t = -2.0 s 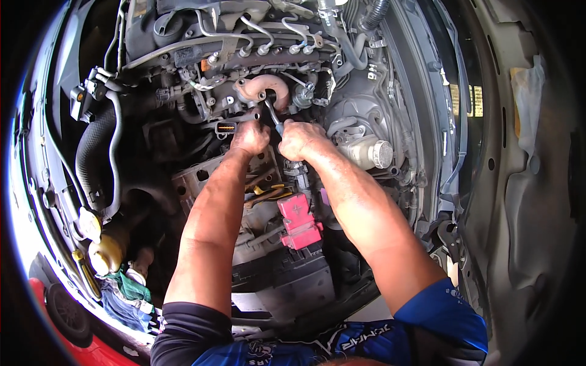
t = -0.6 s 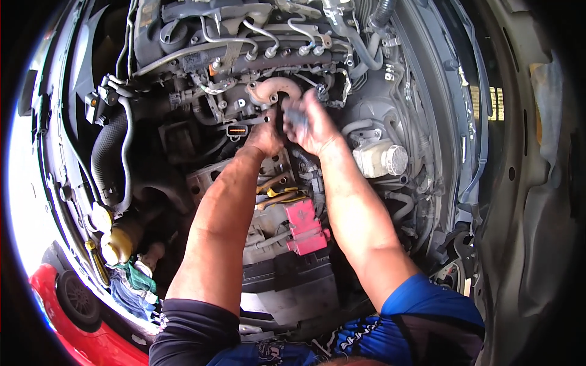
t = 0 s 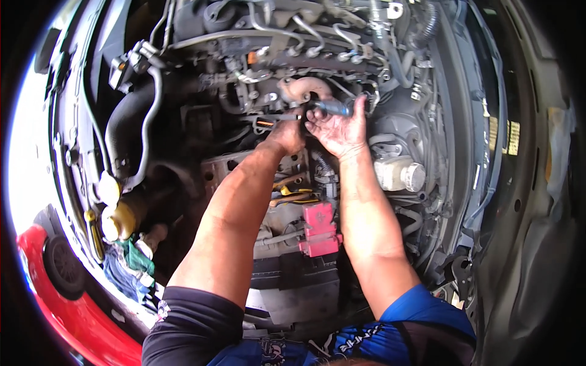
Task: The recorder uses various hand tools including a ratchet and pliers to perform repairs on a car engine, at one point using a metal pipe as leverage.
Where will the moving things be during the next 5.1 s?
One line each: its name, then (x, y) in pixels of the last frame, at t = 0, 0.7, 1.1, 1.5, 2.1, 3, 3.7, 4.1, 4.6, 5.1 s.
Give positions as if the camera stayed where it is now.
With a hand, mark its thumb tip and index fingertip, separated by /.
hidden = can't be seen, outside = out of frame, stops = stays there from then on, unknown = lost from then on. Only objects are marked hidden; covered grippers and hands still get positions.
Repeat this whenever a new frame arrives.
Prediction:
ratchet wrench with blue-grey handle: (327, 105) (327, 107) (324, 143) (327, 113) (320, 141) (326, 136) (333, 119) (355, 121) (324, 112) (317, 105)
left hand: (307, 133)/(306, 106) (307, 131)/(308, 109) (314, 131)/(316, 111) (305, 136)/(308, 119) (307, 132)/(308, 114) (313, 130)/(317, 114) (309, 130)/(316, 114) (309, 137)/(309, 130) (296, 129)/(296, 124) (302, 116)/(306, 99)
right hand: (354, 97)/(323, 108) (355, 98)/(323, 110) (350, 103)/(325, 116) (347, 97)/(319, 110) (340, 99)/(319, 112) (339, 106)/(320, 119) (350, 100)/(323, 114) (352, 102)/(326, 118) (335, 94)/(316, 108) (331, 88)/(308, 107)

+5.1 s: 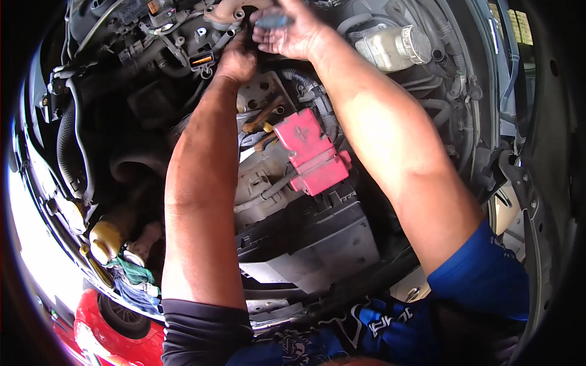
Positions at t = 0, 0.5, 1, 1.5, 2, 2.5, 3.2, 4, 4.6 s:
ratchet wrench with blue-grey handle: (268, 22) (271, 13) (279, 15) (280, 22) (294, 46) (291, 47) (295, 53) (521, 32) (511, 47)
left hand: (264, 44)/(262, 27) (270, 49)/(271, 30) (272, 53)/(275, 38) (277, 51)/(275, 38) (280, 50)/(276, 36) (275, 50)/(275, 40) (272, 48)/(266, 48) (274, 35)/(269, 35) (284, 41)/(274, 40)
right hand: outside/(261, 28) outside/(265, 23) outside/(271, 24) outside/(273, 33) outside/(276, 33) outside/(274, 28) (277, 47)/(275, 36) (510, 44)/(519, 39) (503, 44)/(510, 42)

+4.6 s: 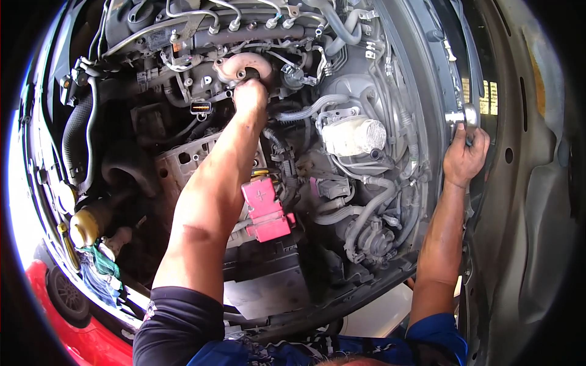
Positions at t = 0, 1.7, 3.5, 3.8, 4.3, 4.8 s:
left hand: (264, 98)/(256, 95) (268, 129)/(261, 127) (272, 82)/(259, 85) (240, 90)/(232, 89) (277, 88)/(270, 86) (270, 84)/(265, 87)

